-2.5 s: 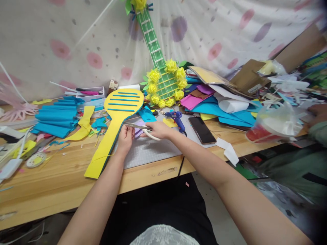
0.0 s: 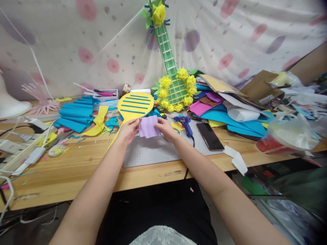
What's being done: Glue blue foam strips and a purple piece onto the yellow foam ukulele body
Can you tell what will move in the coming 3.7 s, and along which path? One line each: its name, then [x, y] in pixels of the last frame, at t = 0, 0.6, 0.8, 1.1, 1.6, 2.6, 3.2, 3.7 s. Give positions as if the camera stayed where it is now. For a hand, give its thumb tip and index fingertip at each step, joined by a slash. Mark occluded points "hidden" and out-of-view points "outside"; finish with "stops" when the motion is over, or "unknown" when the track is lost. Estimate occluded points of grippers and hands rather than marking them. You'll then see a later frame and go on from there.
light purple folded piece: [149, 127] [152, 131] [152, 131] [153, 130] [151, 137] stops
thin yellow wire: [114, 137] [111, 138] [112, 137] [111, 138] [110, 140] [131, 131] [130, 125] [127, 125]
left hand: [142, 120]/[141, 119] [128, 123]/[132, 117] [127, 123]/[132, 117] [129, 118]/[131, 114] [113, 113]/[118, 113] [133, 128]/[125, 121] [137, 132]/[129, 123] [124, 124]/[124, 124]
right hand: [154, 126]/[152, 123] [157, 131]/[156, 129] [157, 132]/[155, 130] [158, 131]/[157, 126] [110, 174]/[114, 165] [138, 135]/[138, 134] [134, 127]/[134, 126] [133, 126]/[133, 125]

